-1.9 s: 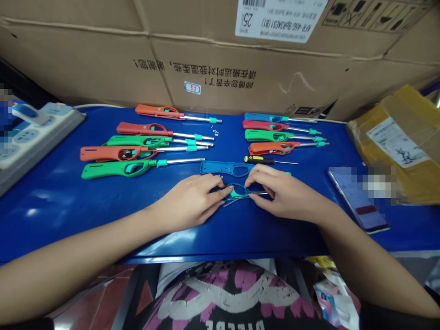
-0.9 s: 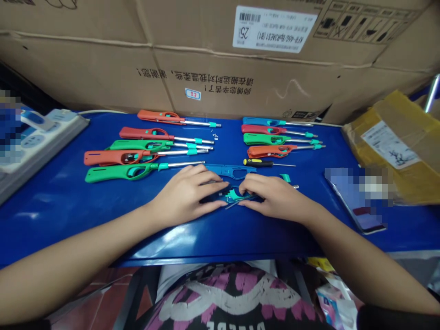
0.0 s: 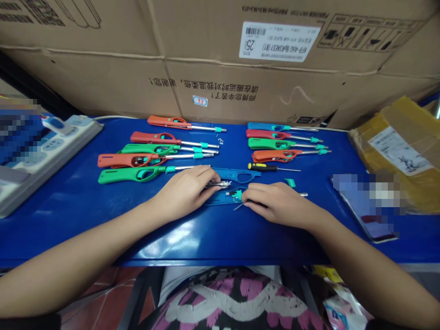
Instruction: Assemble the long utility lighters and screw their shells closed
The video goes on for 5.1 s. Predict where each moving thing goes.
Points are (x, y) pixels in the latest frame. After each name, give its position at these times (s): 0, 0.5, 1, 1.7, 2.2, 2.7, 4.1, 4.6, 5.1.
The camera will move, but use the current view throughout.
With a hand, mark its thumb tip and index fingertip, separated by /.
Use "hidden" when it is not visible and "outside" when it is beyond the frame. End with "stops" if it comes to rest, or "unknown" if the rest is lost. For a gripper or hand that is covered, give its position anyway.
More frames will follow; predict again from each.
left hand: (219, 187)/(217, 185) (229, 201)/(232, 200) (228, 200)/(232, 196) (228, 201)/(231, 195) (229, 203)/(231, 195) (228, 201)/(235, 197) stops
right hand: (247, 203)/(246, 205) (249, 192)/(252, 191) (249, 187)/(255, 186) (250, 180)/(255, 186) (247, 192)/(247, 189) (245, 193)/(241, 190) (245, 197)/(238, 200) stops

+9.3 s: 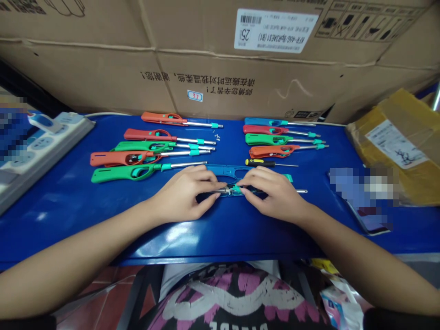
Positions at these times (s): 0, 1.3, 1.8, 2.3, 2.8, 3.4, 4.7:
left hand: (219, 194)/(230, 188) (216, 194)/(220, 188) (219, 197)/(230, 192) (219, 194)/(221, 186) (219, 194)/(221, 187) (219, 195)/(220, 187) (218, 192)/(231, 185)
right hand: (244, 189)/(237, 189) (241, 206)/(224, 189) (251, 186)/(242, 181) (241, 207)/(225, 192) (240, 207)/(224, 191) (243, 196)/(230, 180) (252, 188)/(257, 192)

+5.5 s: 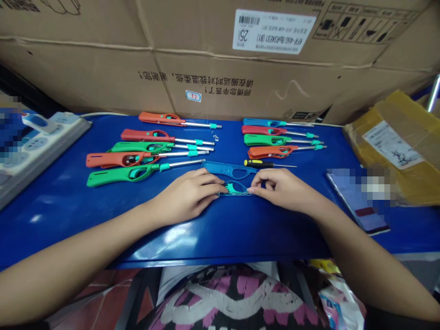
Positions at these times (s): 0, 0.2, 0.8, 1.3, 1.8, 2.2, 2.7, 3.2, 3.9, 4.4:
blue lighter shell half: (229, 170) (229, 170) (229, 170) (231, 171) (229, 172) (229, 180) (231, 184) (229, 190) stops
left hand: (219, 196)/(229, 194) (218, 197)/(229, 195) (220, 197)/(229, 193) (222, 194)/(228, 184) (214, 185)/(224, 170) (216, 191)/(222, 171) (222, 196)/(225, 182) (219, 200)/(224, 187) stops
right hand: (249, 189)/(254, 193) (248, 191)/(254, 194) (275, 158)/(275, 161) (254, 178)/(250, 179) (249, 174)/(253, 176) (248, 175)/(251, 179) (243, 193)/(236, 176) (242, 198)/(236, 186) stops

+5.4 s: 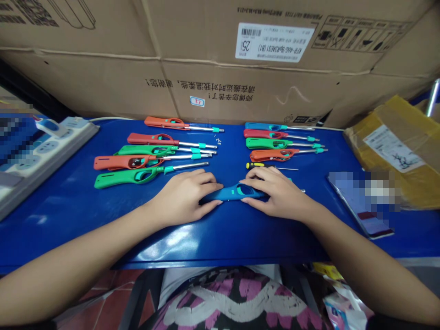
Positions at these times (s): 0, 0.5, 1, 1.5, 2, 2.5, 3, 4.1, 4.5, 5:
blue utility lighter body with metal tube: (236, 195) (236, 196) (235, 193) (235, 190) (241, 186) (239, 182) (239, 183) (236, 183) (233, 199) (230, 180)
blue lighter shell half: (232, 192) (232, 192) (232, 189) (233, 187) (234, 182) (233, 180) (231, 180) (228, 180) (227, 197) (225, 181)
left hand: (219, 200)/(224, 189) (219, 201)/(224, 191) (219, 198)/(223, 186) (222, 195)/(223, 186) (218, 174)/(224, 169) (224, 185)/(226, 175) (220, 178)/(222, 173) (223, 184)/(220, 181) (228, 212)/(225, 215) (226, 195)/(224, 193)
right hand: (245, 200)/(239, 188) (243, 200)/(237, 187) (245, 196)/(240, 185) (247, 192)/(246, 189) (252, 189)/(246, 174) (251, 192)/(241, 177) (252, 194)/(243, 181) (251, 189)/(248, 189) (243, 204)/(244, 202) (289, 176)/(291, 172)

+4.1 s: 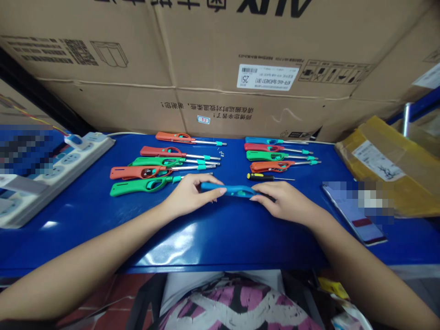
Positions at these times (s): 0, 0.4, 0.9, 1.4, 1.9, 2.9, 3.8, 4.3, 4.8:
blue utility lighter body with metal tube: (239, 192) (236, 206) (234, 189) (227, 181) (229, 182) (226, 203) stops
blue lighter shell half: (232, 189) (230, 204) (229, 189) (222, 183) (223, 186) (215, 212) stops
small teal plastic collar: (283, 185) (283, 185) (285, 185) (293, 144) (297, 148) (278, 155) (274, 156) (273, 156) (244, 191)
left hand: (228, 191)/(225, 189) (232, 217)/(229, 221) (230, 202)/(228, 201) (229, 193)/(227, 189) (228, 193)/(228, 189) (234, 192)/(231, 208) (234, 195)/(231, 211) stops
right hand: (252, 197)/(249, 197) (246, 210)/(246, 209) (286, 185)/(288, 182) (288, 146)/(281, 143) (282, 153)/(279, 142) (276, 153)/(275, 161) (273, 157)/(266, 160) (273, 158)/(268, 164) (240, 199)/(234, 195)

